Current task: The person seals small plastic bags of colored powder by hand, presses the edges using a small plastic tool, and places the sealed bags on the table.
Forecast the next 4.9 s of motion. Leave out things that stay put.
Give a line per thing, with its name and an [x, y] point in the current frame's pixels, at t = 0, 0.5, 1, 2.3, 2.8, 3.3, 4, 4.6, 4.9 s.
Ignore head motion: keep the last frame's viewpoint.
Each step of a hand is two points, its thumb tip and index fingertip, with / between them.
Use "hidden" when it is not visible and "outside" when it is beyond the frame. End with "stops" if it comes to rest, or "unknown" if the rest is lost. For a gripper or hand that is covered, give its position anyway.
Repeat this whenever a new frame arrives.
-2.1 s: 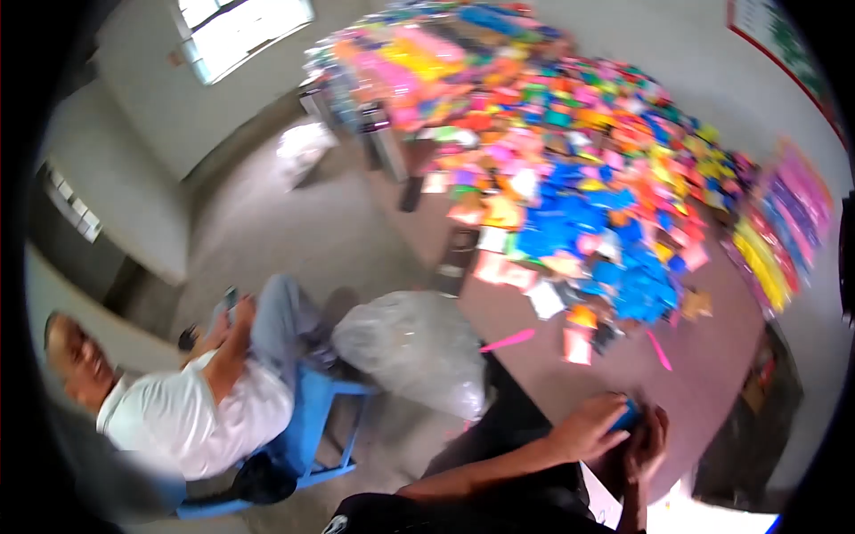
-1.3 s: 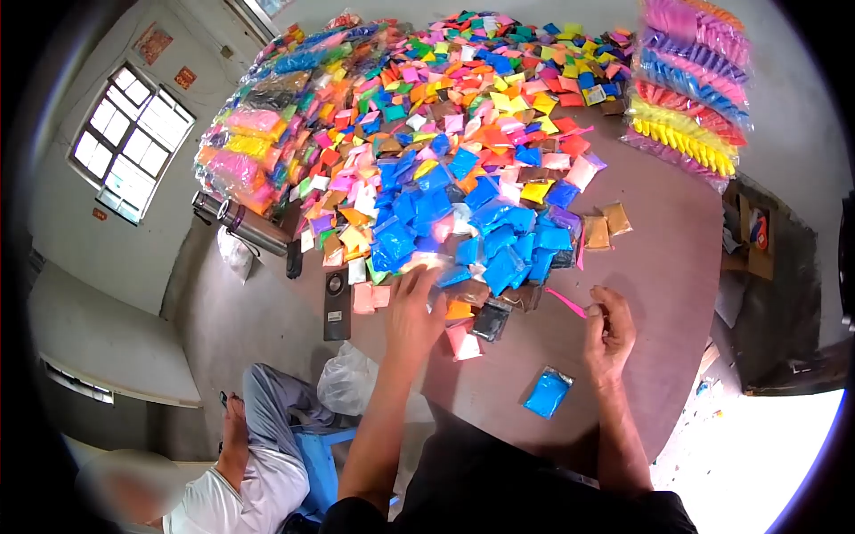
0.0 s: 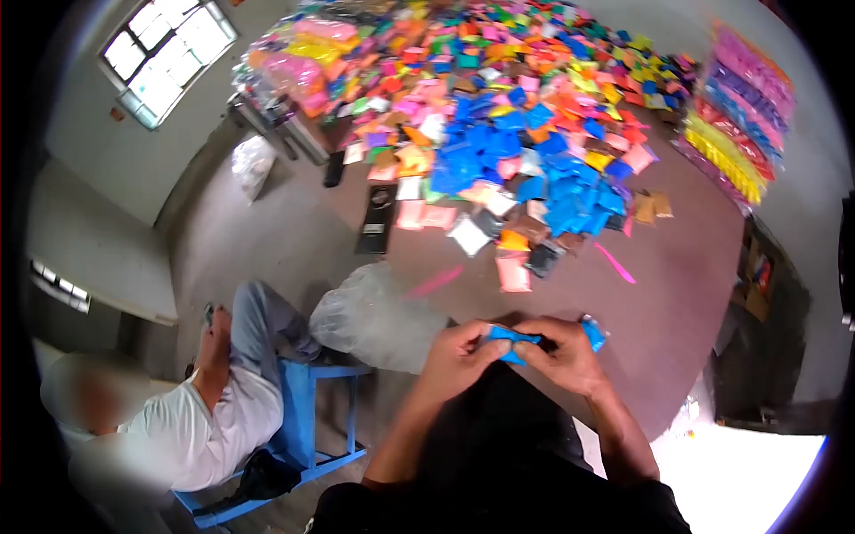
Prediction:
small bag of blue powder: [510, 342] [458, 373] [432, 375] [438, 376] [440, 377] [436, 380] [437, 373] stops
left hand: [504, 345]/[504, 334] [455, 372]/[459, 369] [427, 376]/[434, 379] [435, 384]/[439, 385] [431, 378]/[437, 373] [427, 373]/[430, 368] [429, 371]/[434, 364] [436, 377]/[442, 367] [438, 380]/[444, 372]
right hand: [523, 346]/[520, 334] [473, 367]/[470, 365] [440, 362]/[438, 368] [442, 364]/[441, 372] [444, 367]/[440, 372] [444, 370]/[439, 368] [443, 367]/[438, 361] stops

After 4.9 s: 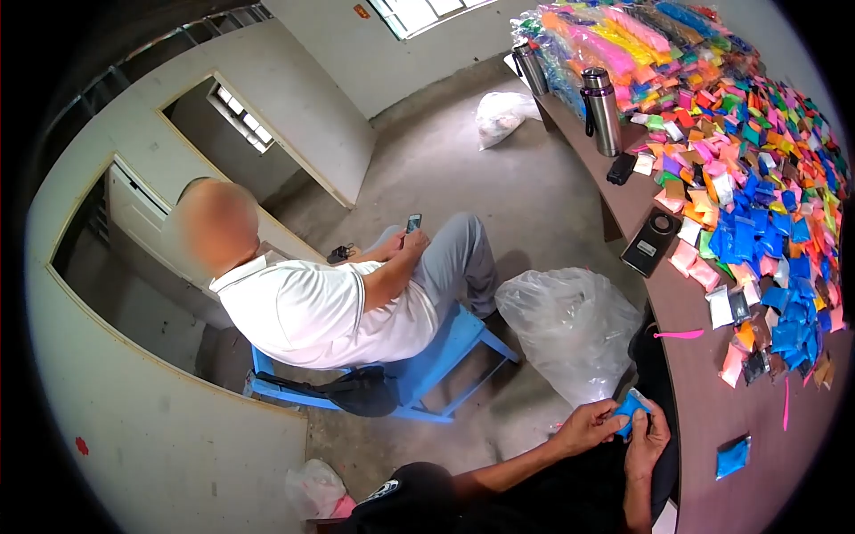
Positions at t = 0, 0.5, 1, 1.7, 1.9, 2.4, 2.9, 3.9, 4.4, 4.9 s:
small bag of blue powder: [631, 413] [627, 414] [623, 415] [628, 417] [628, 415] [629, 416] [625, 416] [713, 496] [720, 501] [725, 499]
left hand: [623, 421]/[628, 415] [622, 417]/[628, 412] [619, 409]/[624, 405] [621, 414]/[628, 407] [621, 415]/[624, 410] [622, 421]/[625, 419] [618, 415]/[620, 411] [716, 495]/[717, 490] [724, 497]/[721, 491] [728, 497]/[723, 492]
right hand: [639, 412]/[639, 403] [636, 413]/[634, 407] [633, 415]/[630, 411] [635, 415]/[633, 408] [635, 414]/[634, 407] [639, 418]/[637, 412] [633, 415]/[633, 408] [716, 501]/[719, 495] [725, 504]/[723, 500] [726, 507]/[726, 500]

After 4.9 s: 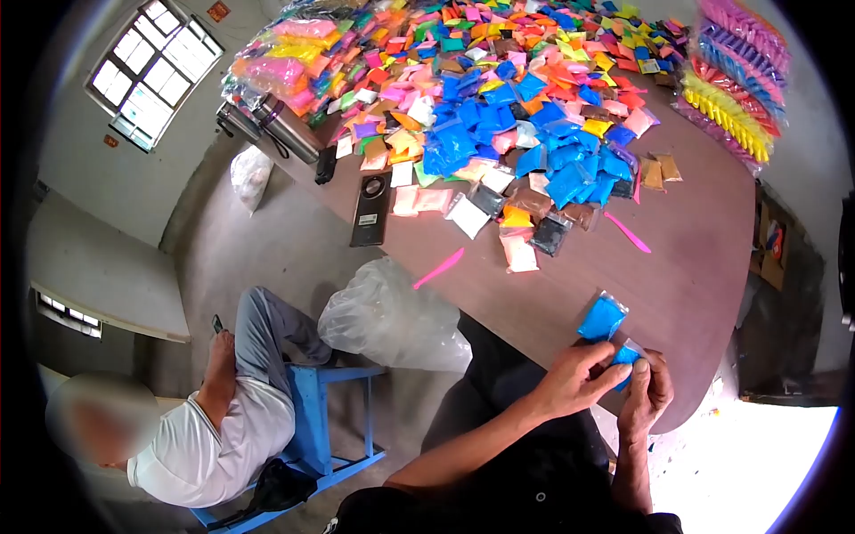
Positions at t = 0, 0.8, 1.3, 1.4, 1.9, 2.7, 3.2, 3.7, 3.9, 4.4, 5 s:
left hand: [623, 363]/[613, 363] [617, 368]/[596, 367] [614, 367]/[596, 365] [613, 367]/[598, 364] [616, 363]/[602, 358] [614, 356]/[611, 350] [618, 363]/[606, 363] [629, 372]/[623, 361] [623, 370]/[619, 359] [622, 366]/[616, 360] [623, 361]/[620, 348]

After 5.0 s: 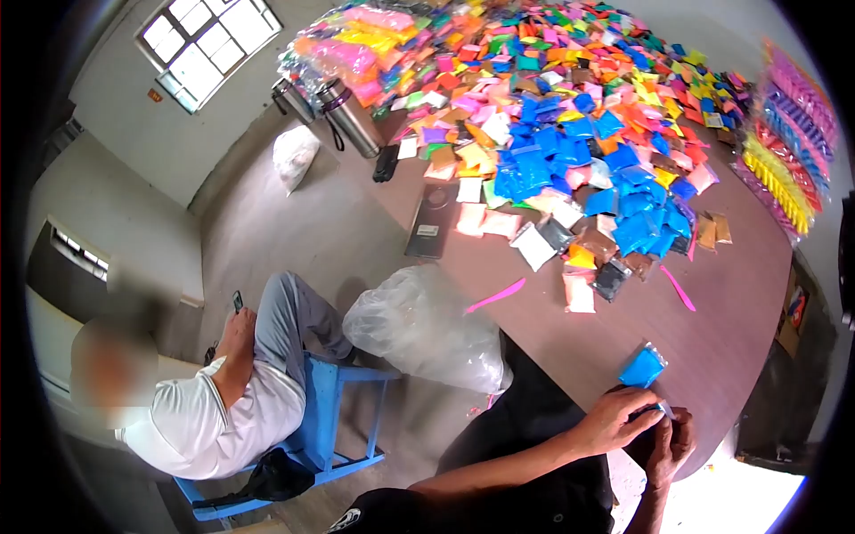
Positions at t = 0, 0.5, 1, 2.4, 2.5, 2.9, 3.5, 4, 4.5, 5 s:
left hand: [657, 413]/[657, 400] [653, 415]/[650, 404] [653, 419]/[648, 407] [655, 416]/[642, 410] [655, 415]/[642, 409] [654, 411]/[649, 407] [659, 413]/[657, 405] [624, 394]/[622, 372] [502, 301]/[500, 294] [501, 298]/[500, 292]
right hand: [665, 418]/[664, 416] [675, 417]/[672, 412] [687, 414]/[684, 403] unknown

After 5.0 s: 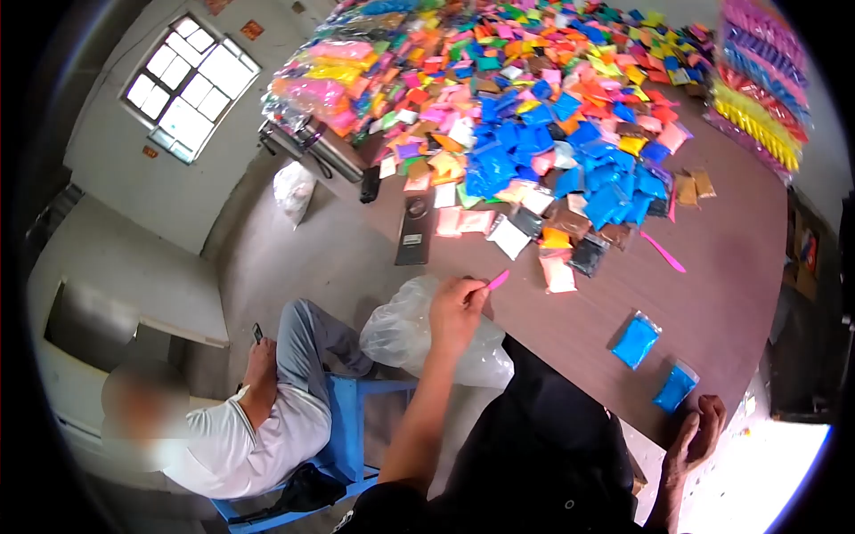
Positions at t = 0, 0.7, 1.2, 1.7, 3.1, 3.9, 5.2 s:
left hand: [483, 290]/[481, 284] [522, 375]/[512, 359] [544, 396]/[535, 380] stops
right hand: [695, 416]/[700, 402] [462, 364]/[434, 328] [438, 354]/[410, 337] [435, 357]/[404, 344] [441, 382]/[430, 363] [442, 376]/[434, 370] [448, 382]/[438, 372]

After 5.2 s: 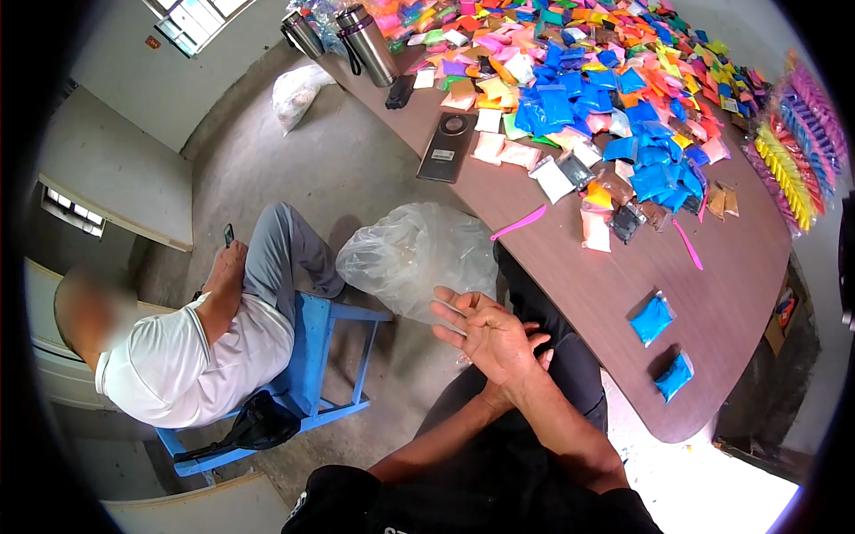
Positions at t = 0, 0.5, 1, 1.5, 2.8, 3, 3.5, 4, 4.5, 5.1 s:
left hand: [549, 354]/[542, 337] [549, 353]/[542, 336] [550, 354]/[543, 336] [550, 355]/[543, 336] [551, 353]/[547, 332] [548, 350]/[544, 329] [540, 343]/[536, 322] [532, 336]/[527, 316] [540, 339]/[536, 319] [546, 355]/[545, 334]
right hand: [471, 319]/[460, 305] [475, 320]/[479, 320] [465, 317]/[462, 293] [459, 318]/[463, 281] [460, 323]/[459, 287] [457, 323]/[457, 290] [452, 323]/[451, 295] [447, 315]/[443, 299] [447, 316]/[438, 309] [527, 344]/[515, 342]

